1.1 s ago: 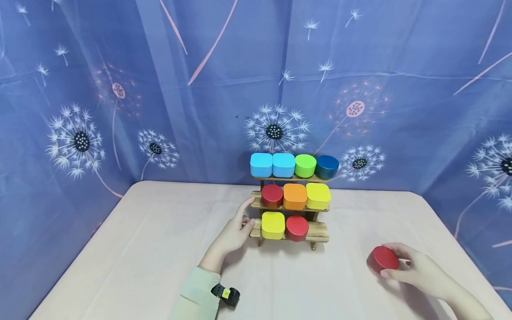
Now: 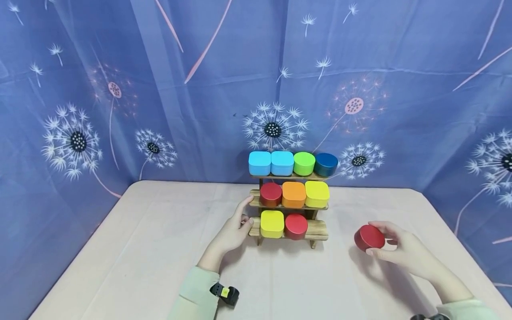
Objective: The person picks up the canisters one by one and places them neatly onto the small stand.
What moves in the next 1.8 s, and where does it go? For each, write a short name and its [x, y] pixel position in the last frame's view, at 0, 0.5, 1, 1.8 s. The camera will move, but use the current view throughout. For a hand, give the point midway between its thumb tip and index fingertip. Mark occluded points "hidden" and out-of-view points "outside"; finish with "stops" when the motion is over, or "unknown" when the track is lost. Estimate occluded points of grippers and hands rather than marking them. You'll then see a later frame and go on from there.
red round canister: [370, 238] [361, 229] [350, 225] [332, 227]
right hand: [370, 237] [365, 230] [352, 225] [336, 226]

